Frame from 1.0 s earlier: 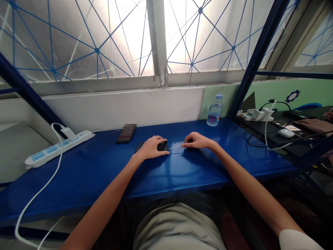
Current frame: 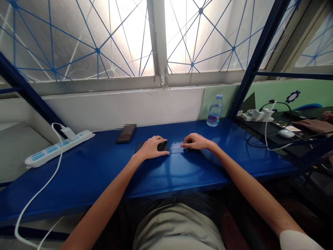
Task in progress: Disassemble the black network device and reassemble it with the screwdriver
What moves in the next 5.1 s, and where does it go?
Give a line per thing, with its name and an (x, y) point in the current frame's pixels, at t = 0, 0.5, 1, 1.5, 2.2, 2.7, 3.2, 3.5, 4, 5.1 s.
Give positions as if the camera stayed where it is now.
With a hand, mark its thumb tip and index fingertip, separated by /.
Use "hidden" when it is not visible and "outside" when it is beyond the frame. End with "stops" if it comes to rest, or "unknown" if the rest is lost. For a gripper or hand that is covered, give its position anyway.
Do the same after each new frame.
black and yellow screwdriver: (185, 145) (185, 145) (185, 142) (187, 139) (188, 138) (191, 136) (191, 135) (190, 136) (188, 136) (187, 139)
black device base with green circuit board: (152, 147) (152, 147) (152, 147) (153, 147) (158, 145) (160, 144) (162, 143) (163, 143) (162, 143) (159, 143)
black metal device cover: (152, 149) (152, 149) (152, 149) (153, 148) (158, 147) (160, 145) (162, 144) (163, 144) (162, 145) (159, 143)
left hand: (171, 153)/(168, 141) (171, 150)/(170, 148) (170, 148)/(169, 149) (168, 153)/(168, 134) (173, 149)/(170, 138) (174, 147)/(172, 137) (175, 146)/(175, 135) (168, 148)/(166, 134) (157, 149)/(159, 141) (157, 147)/(152, 144)
right hand: (181, 146)/(188, 149) (181, 145)/(188, 148) (182, 143)/(188, 146) (184, 139)/(192, 143) (185, 138)/(191, 142) (187, 136)/(192, 140) (190, 137)/(189, 137) (189, 139)/(188, 134) (182, 135)/(184, 128) (167, 151)/(168, 141)

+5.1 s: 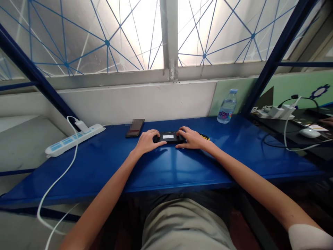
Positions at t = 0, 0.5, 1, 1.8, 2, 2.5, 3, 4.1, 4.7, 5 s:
black device base with green circuit board: (168, 138) (169, 141) (168, 141) (169, 145) (169, 146) (169, 144) (166, 141) (170, 140) (172, 146) (171, 146)
left hand: (166, 142)/(160, 138) (165, 136)/(160, 142) (160, 133)/(159, 138) (161, 135)/(156, 142) (161, 137)/(156, 143) (167, 147)/(162, 143) (164, 147)/(163, 141) (160, 135)/(161, 135) (162, 139)/(162, 142) (161, 140)/(162, 143)
right hand: (176, 147)/(177, 136) (175, 150)/(177, 140) (176, 150)/(177, 135) (177, 155)/(179, 140) (177, 157)/(179, 142) (177, 151)/(178, 139) (177, 138)/(178, 140) (179, 133)/(179, 132) (182, 137)/(180, 139) (181, 138)/(180, 139)

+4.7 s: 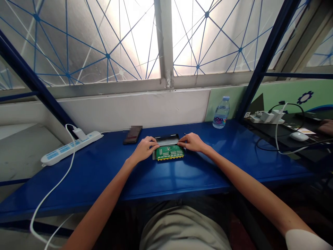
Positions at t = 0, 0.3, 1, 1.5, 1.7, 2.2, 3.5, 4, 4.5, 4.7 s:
black and yellow screwdriver: (194, 138) (194, 138) (195, 139) (193, 130) (191, 127) (191, 129) (179, 130) (179, 129) (178, 131) (182, 130)
left hand: (159, 145)/(160, 148) (158, 146)/(160, 150) (158, 146)/(159, 148) (159, 146)/(160, 148) (159, 146)/(160, 148) (163, 144)/(163, 146) (181, 145)/(183, 146) stops
right hand: (179, 143)/(178, 145) (179, 144)/(177, 145) (192, 141)/(197, 139) (192, 132)/(194, 133) (190, 126)/(192, 126) (187, 121)/(192, 125) (174, 126)/(178, 126) (174, 127)/(179, 128) (175, 127)/(179, 127) (175, 129)/(182, 129)

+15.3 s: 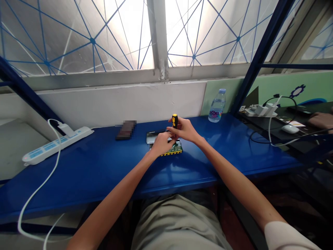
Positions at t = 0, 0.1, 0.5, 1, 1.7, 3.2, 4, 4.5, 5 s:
black and yellow screwdriver: (175, 125) (175, 125) (176, 125) (175, 125) (175, 124) (174, 123) (179, 117) (191, 112) (185, 115)
left hand: (175, 138)/(178, 138) (174, 139)/(178, 138) (175, 138)/(178, 137) (175, 138)/(178, 138) (175, 138)/(179, 137) (175, 136)/(176, 136) (175, 139)/(176, 140) (183, 134)/(186, 135) (174, 134)/(176, 132)
right hand: (168, 129)/(169, 124) (168, 129)/(169, 124) (168, 128)/(169, 124) (168, 128)/(169, 124) (168, 128)/(170, 123) (169, 126)/(173, 124) (174, 118)/(177, 117) (187, 110)/(190, 112) (181, 115)/(183, 116)

